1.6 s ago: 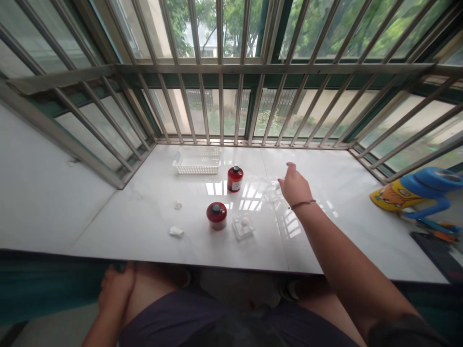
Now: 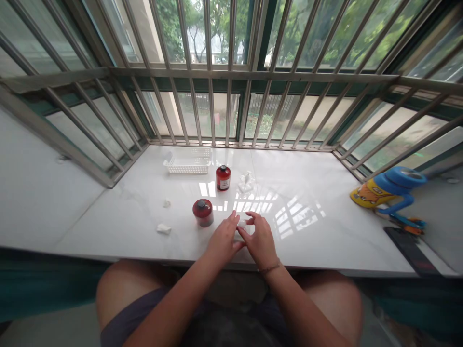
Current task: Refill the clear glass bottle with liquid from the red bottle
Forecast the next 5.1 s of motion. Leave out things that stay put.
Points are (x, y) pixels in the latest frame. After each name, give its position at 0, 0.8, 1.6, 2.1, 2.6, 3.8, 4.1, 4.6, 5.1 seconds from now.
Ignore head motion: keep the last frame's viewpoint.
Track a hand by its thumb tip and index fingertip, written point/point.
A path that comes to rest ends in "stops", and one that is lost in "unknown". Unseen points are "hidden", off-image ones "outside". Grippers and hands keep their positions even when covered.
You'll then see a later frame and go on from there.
white pump head: (242, 223) (244, 224) (244, 224) (244, 223) (245, 224) (254, 221) (253, 222) (267, 221) (264, 219)
right hand: (240, 224)/(246, 213) (256, 228)/(264, 210) (242, 230)/(256, 211) (242, 228)/(257, 210) (239, 228)/(256, 209) (251, 224)/(265, 208) (248, 225)/(261, 211) (261, 224)/(279, 213) (259, 222)/(275, 212)

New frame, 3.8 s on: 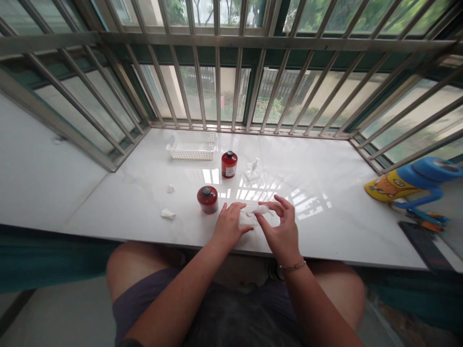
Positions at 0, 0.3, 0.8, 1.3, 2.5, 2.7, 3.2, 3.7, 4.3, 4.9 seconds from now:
clear square glass bottle: (247, 218) (248, 218) (249, 217) (249, 217) (237, 222) stops
white pump head: (261, 210) (260, 212) (276, 211) (272, 209) (172, 221) (158, 223) stops
left hand: (252, 228)/(248, 207) (252, 227)/(248, 207) (252, 228)/(248, 207) (252, 228)/(248, 207) (152, 258)/(151, 257) (151, 255)/(149, 255) (150, 256)/(149, 257) (151, 261)/(150, 269) (206, 196)/(208, 185) (210, 201)/(209, 189)
right hand: (258, 214)/(275, 197) (255, 215)/(270, 200) (269, 214)/(290, 204) (267, 212)/(285, 202) (147, 237)/(140, 227) (145, 240)/(143, 229) (142, 250)/(141, 237) (202, 190)/(207, 189) (205, 192)/(205, 192) (202, 193)/(202, 187)

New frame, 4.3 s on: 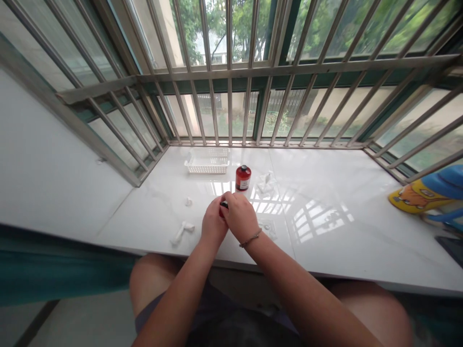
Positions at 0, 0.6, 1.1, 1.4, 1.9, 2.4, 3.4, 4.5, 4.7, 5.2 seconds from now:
black bottle cap: (224, 204) (222, 202) (224, 204) (224, 203) (222, 204) (220, 205) (233, 198) (307, 227) (308, 231) (310, 231)
left hand: (223, 208)/(225, 197) (227, 213)/(226, 202) (229, 214)/(226, 200) (228, 215)/(226, 200) (231, 215)/(224, 204) (229, 215)/(225, 204) (235, 213)/(227, 200) (234, 211)/(225, 197) (234, 211)/(225, 197) (235, 215)/(219, 199)
right hand: (223, 204)/(223, 204) (220, 205)/(220, 200) (227, 207)/(219, 195) (227, 207)/(217, 195) (225, 208)/(216, 202) (226, 211)/(215, 202) (235, 202)/(226, 199) (308, 232)/(308, 232) (309, 235)/(309, 233) (298, 249)/(294, 247)

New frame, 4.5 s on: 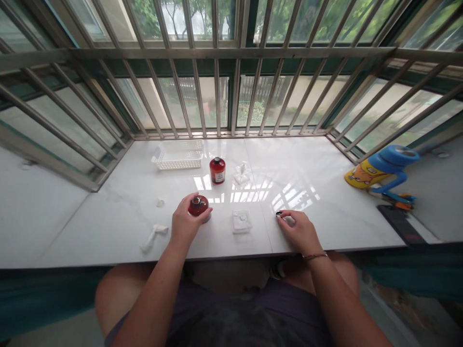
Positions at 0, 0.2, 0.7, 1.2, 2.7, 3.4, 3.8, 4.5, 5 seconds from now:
red bottle: (198, 207) (198, 207) (198, 208) (226, 244) (266, 240) (258, 238) stops
clear square glass bottle: (242, 222) (242, 222) (242, 222) (242, 222) (227, 245) stops
left hand: (208, 208)/(198, 194) (209, 207)/(198, 194) (210, 212)/(192, 197) (240, 258)/(223, 224) (234, 256)/(227, 228) (236, 262)/(226, 232) stops
right hand: (280, 218)/(281, 218) (281, 220)/(282, 218) (271, 236)/(267, 235) (227, 272)/(236, 233) (262, 248)/(268, 224) (267, 240)/(259, 222) (266, 237)/(258, 221) stops

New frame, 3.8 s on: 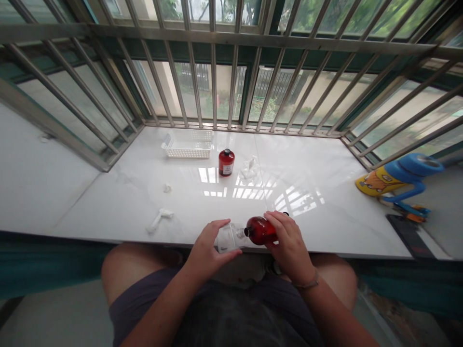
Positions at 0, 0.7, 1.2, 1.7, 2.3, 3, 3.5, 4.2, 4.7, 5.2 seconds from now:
red bottle: (262, 230) (261, 229) (262, 228) (261, 228) (261, 228) (261, 229) (266, 222) (267, 219) stops
clear square glass bottle: (231, 238) (232, 238) (232, 238) (231, 238) (231, 238) (231, 238) (223, 232) (226, 227) (231, 228) (232, 229)
left hand: (237, 250)/(230, 223) (238, 252)/(230, 223) (238, 252)/(230, 223) (238, 252)/(229, 223) (239, 253)/(230, 224) (239, 253)/(230, 224) (229, 243)/(218, 218) (233, 241)/(225, 211) (241, 242)/(231, 212) (240, 242)/(230, 212)
right hand: (270, 232)/(264, 215) (270, 230)/(264, 214) (271, 230)/(263, 213) (270, 229)/(262, 213) (269, 228)/(261, 213) (270, 229)/(261, 214) (264, 230)/(270, 208) (269, 226)/(270, 203) (274, 221)/(267, 201) (275, 219)/(266, 199)

